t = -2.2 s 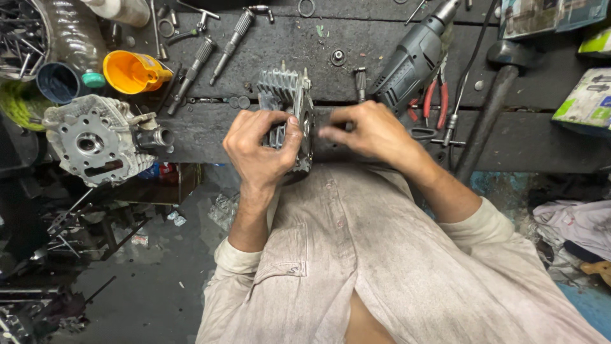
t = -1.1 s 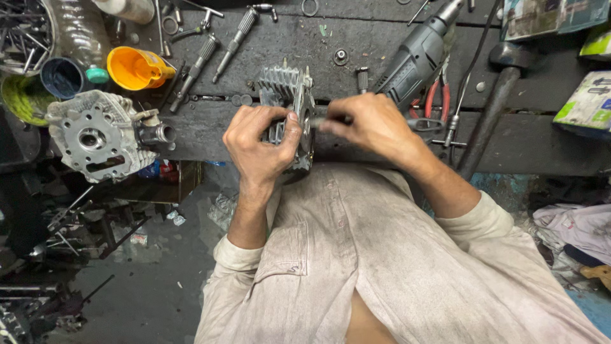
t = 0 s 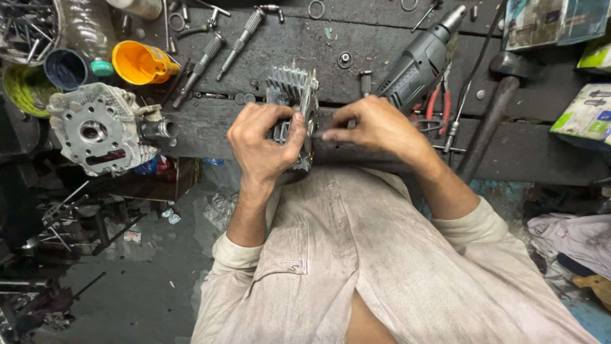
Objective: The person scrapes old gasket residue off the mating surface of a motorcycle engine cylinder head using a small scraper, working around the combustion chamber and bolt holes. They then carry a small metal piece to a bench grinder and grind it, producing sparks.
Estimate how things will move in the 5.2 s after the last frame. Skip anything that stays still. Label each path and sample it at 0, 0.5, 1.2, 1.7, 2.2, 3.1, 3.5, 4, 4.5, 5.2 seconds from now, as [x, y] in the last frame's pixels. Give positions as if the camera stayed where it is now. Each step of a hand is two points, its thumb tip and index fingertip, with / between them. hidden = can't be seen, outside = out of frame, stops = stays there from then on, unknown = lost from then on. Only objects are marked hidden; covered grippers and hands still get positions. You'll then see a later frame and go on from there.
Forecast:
left hand: [299, 115]/[293, 114] [294, 113]/[288, 113] [291, 111]/[284, 113] [291, 111]/[284, 114] [287, 109]/[281, 111] [290, 110]/[282, 110] [286, 109]/[279, 111] [278, 109]/[273, 115] [279, 109]/[275, 113] [279, 104]/[275, 110]
right hand: [326, 140]/[331, 129] [324, 121]/[330, 111] [323, 136]/[326, 124] [320, 134]/[326, 124] [319, 123]/[329, 112] [324, 121]/[333, 113] [316, 127]/[323, 115] [321, 119]/[331, 113] [319, 124]/[332, 119] [318, 133]/[328, 126]

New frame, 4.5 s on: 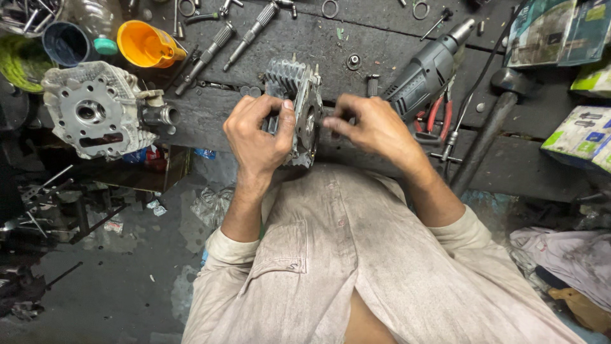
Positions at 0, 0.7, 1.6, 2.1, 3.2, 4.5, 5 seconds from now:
scissor-blade scraper with dark loop handle: [351, 122] [349, 123] [353, 126] [349, 129] [351, 125] [350, 120] [359, 110]
left hand: [287, 104]/[282, 108] [288, 100]/[283, 105] [290, 99]/[284, 104] [288, 100]/[284, 104] [281, 89]/[277, 92] stops
right hand: [325, 123]/[337, 119] [322, 132]/[332, 126] [327, 130]/[337, 126] [327, 128]/[335, 121] [329, 126]/[338, 118] [327, 126]/[338, 119] [339, 107]/[352, 103]

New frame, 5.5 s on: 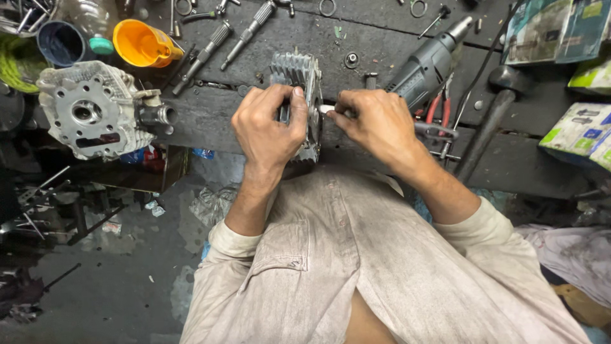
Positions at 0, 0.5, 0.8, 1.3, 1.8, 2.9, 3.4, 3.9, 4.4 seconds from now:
finned grey cylinder head with studs: [296, 107] [297, 105] [299, 104] [296, 103] [298, 103] [264, 120] [287, 110] [323, 102] [328, 100]
scissor-blade scraper with dark loop handle: [353, 114] [354, 115] [357, 111] [354, 113] [354, 115] [377, 122] [379, 121] [358, 122] [358, 118]
left hand: [299, 91]/[293, 97] [298, 86]/[293, 90] [302, 86]/[297, 92] [298, 82]/[292, 88] [303, 79]/[297, 87] [235, 115]/[231, 115] [272, 129]/[261, 124] [308, 137]/[295, 99] [317, 146]/[307, 78]
right hand: [330, 117]/[341, 112] [330, 113]/[343, 110] [330, 106]/[344, 103] [330, 111]/[335, 99] [330, 113]/[337, 105] [368, 114]/[370, 112] [369, 113]/[372, 109] [345, 125]/[348, 117] [347, 122]/[347, 113]

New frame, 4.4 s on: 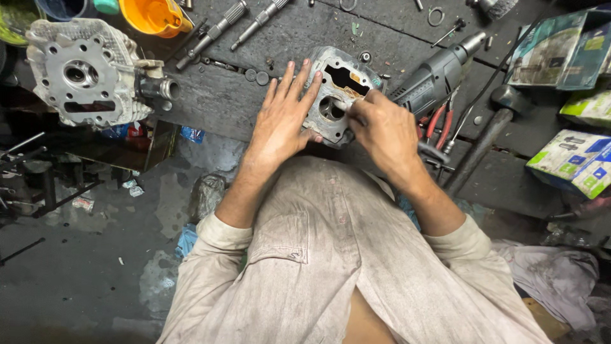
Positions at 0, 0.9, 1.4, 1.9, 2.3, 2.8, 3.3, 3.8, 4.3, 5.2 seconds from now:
scissor-blade scraper with dark loop handle: [364, 118] [359, 126] [355, 123] [356, 122] [357, 121] [358, 120] [359, 122] [366, 117] [369, 118] [415, 130]
left hand: [318, 141]/[318, 71] [317, 137]/[318, 68] [320, 135]/[319, 69] [320, 135]/[321, 70] [321, 136]/[320, 70] [317, 135]/[322, 70] [318, 134]/[320, 72] [318, 134]/[320, 70] [321, 130]/[323, 67] [310, 147]/[306, 68]
right hand: [352, 121]/[353, 112] [341, 126]/[346, 119] [337, 122]/[339, 113] [339, 117]/[341, 109] [340, 118]/[343, 110] [340, 114]/[343, 106] [338, 119]/[336, 110] [341, 121]/[337, 117] [352, 119]/[349, 110] [413, 113]/[414, 87]

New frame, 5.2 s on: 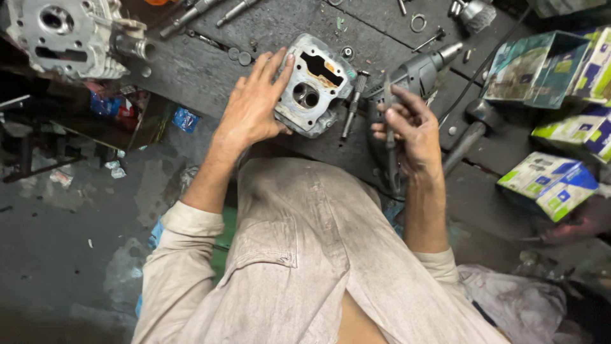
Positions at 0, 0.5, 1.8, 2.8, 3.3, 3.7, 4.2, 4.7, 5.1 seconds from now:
finned grey cylinder head with studs: [313, 86] [299, 97] [309, 100] [306, 102] [306, 101] [303, 99] [301, 102] [288, 86] [290, 82]
scissor-blade scraper with dark loop handle: [390, 132] [358, 145] [346, 115] [340, 128] [353, 127] [380, 144] [402, 155] [336, 122] [344, 105]
left hand: [287, 136]/[289, 55] [305, 148]/[265, 92] [295, 154]/[284, 71] [288, 151]/[275, 79] [284, 153]/[275, 84] [281, 96]/[291, 57] [284, 80]/[310, 63] [262, 82]/[284, 60] [291, 85]/[308, 55]
right hand: [390, 115]/[394, 91] [344, 147]/[341, 131] [331, 116]/[337, 109] [323, 124]/[325, 118] [338, 132]/[338, 121] [365, 131]/[372, 125] [405, 134]/[391, 133] [318, 116]/[322, 105] [323, 110]/[325, 99]

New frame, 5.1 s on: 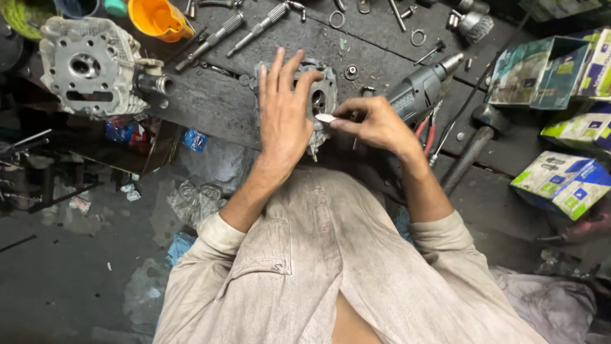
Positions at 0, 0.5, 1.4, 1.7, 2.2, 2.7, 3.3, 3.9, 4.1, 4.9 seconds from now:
scissor-blade scraper with dark loop handle: [352, 119] [362, 112] [354, 123] [355, 120] [351, 126] [351, 128] [356, 128] [356, 127] [356, 129] [353, 134]
left hand: [300, 105]/[315, 77] [303, 107]/[318, 84] [311, 101]/[331, 80] [314, 106]/[331, 85] [316, 107]/[337, 91] [316, 108]/[336, 91] stops
right hand: [332, 126]/[333, 116] [344, 110]/[348, 101] [332, 119]/[337, 112] [333, 118]/[339, 113] [331, 129]/[336, 126] [328, 126]/[333, 129] [333, 126]/[336, 131] [332, 128]/[339, 125] stops

